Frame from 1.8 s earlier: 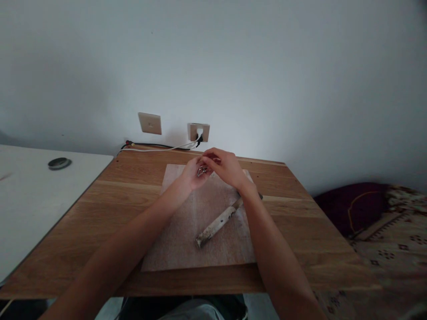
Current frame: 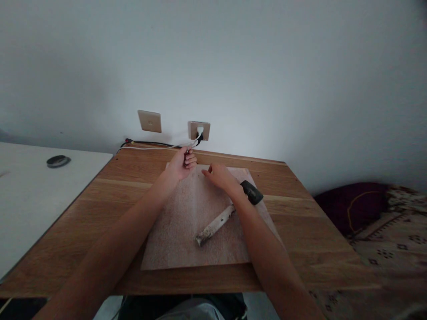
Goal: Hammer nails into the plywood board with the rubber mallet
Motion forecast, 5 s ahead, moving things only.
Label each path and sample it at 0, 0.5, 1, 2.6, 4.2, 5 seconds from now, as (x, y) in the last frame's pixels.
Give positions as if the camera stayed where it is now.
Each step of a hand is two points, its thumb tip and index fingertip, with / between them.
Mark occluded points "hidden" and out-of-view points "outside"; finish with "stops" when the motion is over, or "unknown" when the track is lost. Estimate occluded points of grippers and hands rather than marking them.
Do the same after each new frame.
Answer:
plywood board: (203, 212) (203, 212) (203, 212) (203, 212) (150, 203) (146, 203)
bunch of small metal nails: (187, 157) (189, 164) (203, 171) (203, 203) stops
left hand: (194, 149)/(190, 154) (193, 159)/(195, 149) (207, 160)/(209, 156) (224, 180)/(224, 176) (74, 210)/(75, 212) (87, 221)/(96, 212)
right hand: (204, 171)/(208, 175) (207, 172)/(204, 172) (208, 163)/(202, 160) (237, 137)/(235, 130) (206, 245)/(207, 222) (197, 240)/(191, 225)

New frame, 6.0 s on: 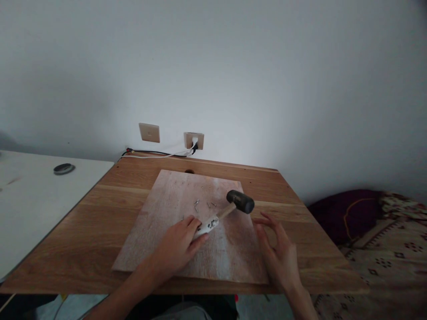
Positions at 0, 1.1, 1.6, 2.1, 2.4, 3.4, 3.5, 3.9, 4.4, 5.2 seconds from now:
rubber mallet with white handle: (217, 219) (157, 174) (147, 171) (134, 195) (130, 190) (148, 190) (150, 190) (143, 186) (139, 189) (138, 190)
left hand: (204, 233)/(202, 233) (155, 194)/(155, 212) (140, 190)/(139, 201) (128, 208)/(128, 214) (131, 203)/(134, 207) unknown
right hand: (260, 227)/(259, 216) (228, 182)/(224, 182) (218, 186)/(216, 186) (179, 182)/(175, 183) (177, 182)/(173, 183) (191, 184)/(188, 180) (196, 188)/(192, 187) (201, 199)/(195, 201) (212, 196)/(205, 196) (186, 183)/(184, 186)

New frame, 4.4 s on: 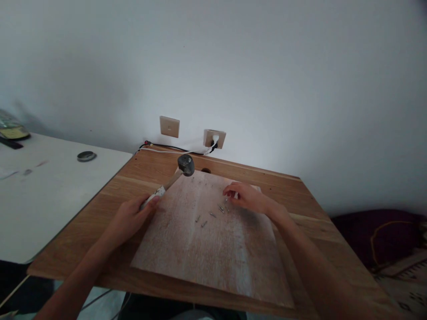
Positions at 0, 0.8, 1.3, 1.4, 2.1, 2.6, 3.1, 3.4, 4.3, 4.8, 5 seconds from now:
rubber mallet with white handle: (165, 187) (167, 189) (169, 187) (172, 186) (180, 189) (179, 187) (176, 188) (175, 188) (187, 190) (183, 187) (183, 187)
left hand: (158, 198)/(156, 207) (160, 199)/(158, 209) (163, 198)/(162, 207) (165, 197)/(166, 203) (171, 198)/(168, 202) (172, 196)/(171, 200) (169, 197)/(168, 203) (168, 197)/(167, 203) (178, 199)/(172, 204) (176, 195)/(172, 202) (175, 197)/(172, 203)
right hand: (231, 200)/(223, 198) (203, 182)/(201, 185) (202, 183)/(197, 176) (201, 183)/(198, 176) (202, 187)/(203, 169) (230, 210)/(227, 208) (213, 183)/(207, 184) (208, 183)/(206, 187) (222, 206)/(223, 206) (222, 190)/(216, 188) (217, 187)/(212, 188)

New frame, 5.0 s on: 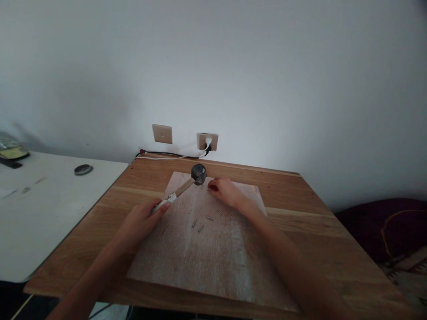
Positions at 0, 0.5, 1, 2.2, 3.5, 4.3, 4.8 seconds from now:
rubber mallet with white handle: (177, 193) (180, 193) (188, 193) (187, 193) (192, 188) (199, 196) (198, 197)
left hand: (169, 203)/(167, 210) (172, 203)/(169, 212) (180, 202)/(173, 212) (179, 202)/(175, 212) (185, 197)/(181, 208) (190, 204)/(183, 213) (190, 204)/(184, 212)
right hand: (213, 190)/(209, 191) (211, 189)/(206, 188) (206, 191)/(209, 188) (217, 189)/(217, 194) (218, 189)/(214, 190) (228, 195)/(230, 198) (209, 216)/(206, 220)

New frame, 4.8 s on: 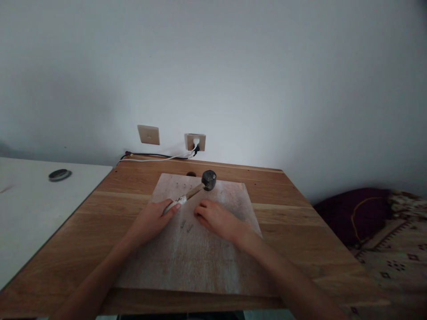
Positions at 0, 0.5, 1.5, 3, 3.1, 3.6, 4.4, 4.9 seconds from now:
rubber mallet with white handle: (187, 197) (186, 196) (186, 196) (187, 194) (188, 194) (202, 195) (196, 192) (196, 192)
left hand: (178, 205)/(173, 214) (177, 204)/(172, 214) (178, 204)/(174, 212) (180, 202)/(175, 213) (179, 203)/(175, 213) (195, 201)/(188, 211) (188, 200)/(183, 210) (189, 201)/(183, 212)
right hand: (198, 216)/(195, 220) (218, 187)/(213, 187) (214, 190)/(211, 190) (224, 189)/(220, 189) (223, 190)/(220, 190) (223, 194)/(224, 188) (186, 231)/(184, 232) (234, 190)/(230, 188)

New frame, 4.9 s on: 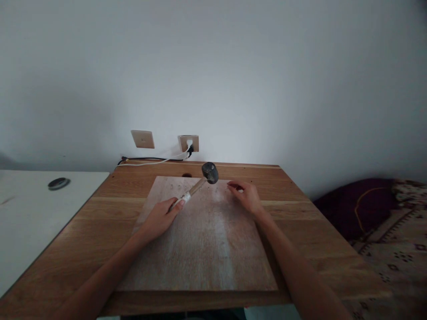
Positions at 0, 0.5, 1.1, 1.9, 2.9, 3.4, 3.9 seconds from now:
rubber mallet with white handle: (190, 193) (198, 193) (206, 195) (204, 228) stops
plywood board: (194, 229) (194, 229) (194, 229) (194, 229) (269, 215) (236, 208) (201, 213)
left hand: (182, 201)/(177, 213) (191, 201)/(184, 212) (198, 203)/(193, 209) (156, 239)/(163, 230) (251, 271)/(249, 242) (199, 248)/(200, 231) (156, 272)/(163, 247)
right hand: (228, 188)/(225, 187) (227, 191)/(224, 190) (230, 195)/(233, 179) (251, 200)/(247, 195) (330, 242)/(324, 232) (300, 253)/(287, 239) (205, 250)/(198, 226)

